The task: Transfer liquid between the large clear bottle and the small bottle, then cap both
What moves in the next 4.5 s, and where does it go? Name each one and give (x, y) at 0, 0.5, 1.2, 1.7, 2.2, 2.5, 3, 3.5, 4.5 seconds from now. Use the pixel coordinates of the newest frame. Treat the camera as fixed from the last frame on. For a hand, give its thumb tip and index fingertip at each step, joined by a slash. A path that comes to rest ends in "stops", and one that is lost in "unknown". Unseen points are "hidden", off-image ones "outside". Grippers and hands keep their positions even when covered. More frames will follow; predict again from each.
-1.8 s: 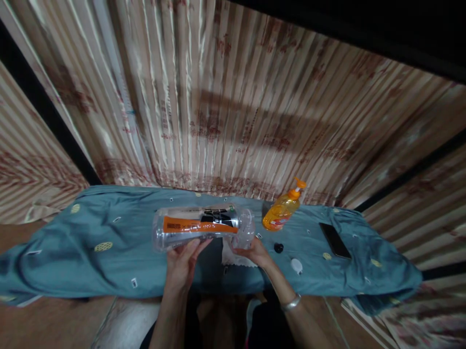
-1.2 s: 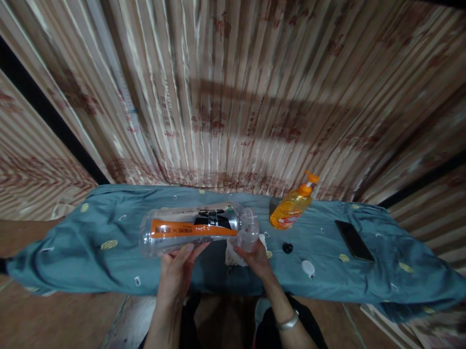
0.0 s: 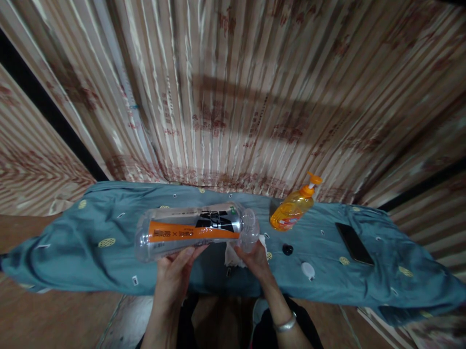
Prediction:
left hand: (194, 244)/(185, 230) (196, 245)/(187, 233) (194, 245)/(189, 238) (194, 246)/(188, 239) (192, 247)/(186, 235) (191, 247)/(185, 233) (195, 245)/(188, 230) stops

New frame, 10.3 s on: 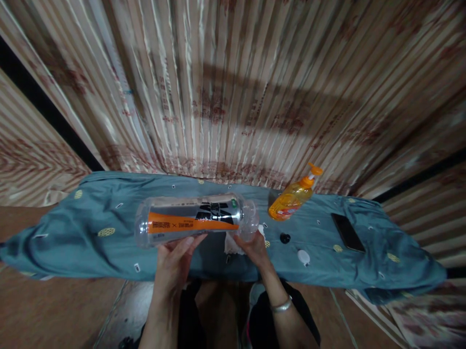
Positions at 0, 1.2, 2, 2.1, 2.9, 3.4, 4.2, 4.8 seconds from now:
left hand: (194, 234)/(187, 228) (191, 231)/(187, 225) (190, 228)/(183, 225) (190, 229)/(182, 223) (183, 229)/(181, 229) (185, 230)/(184, 231) (185, 233)/(182, 238) (189, 231)/(182, 230)

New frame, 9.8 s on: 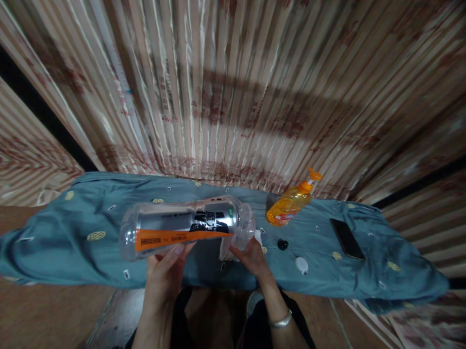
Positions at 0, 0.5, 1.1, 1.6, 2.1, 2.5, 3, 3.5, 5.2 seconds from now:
left hand: (180, 241)/(168, 239) (181, 241)/(171, 233) (184, 241)/(174, 228) (185, 241)/(174, 229) (187, 244)/(172, 220) (187, 241)/(173, 221) (186, 241)/(174, 223) (185, 242)/(172, 227) unknown

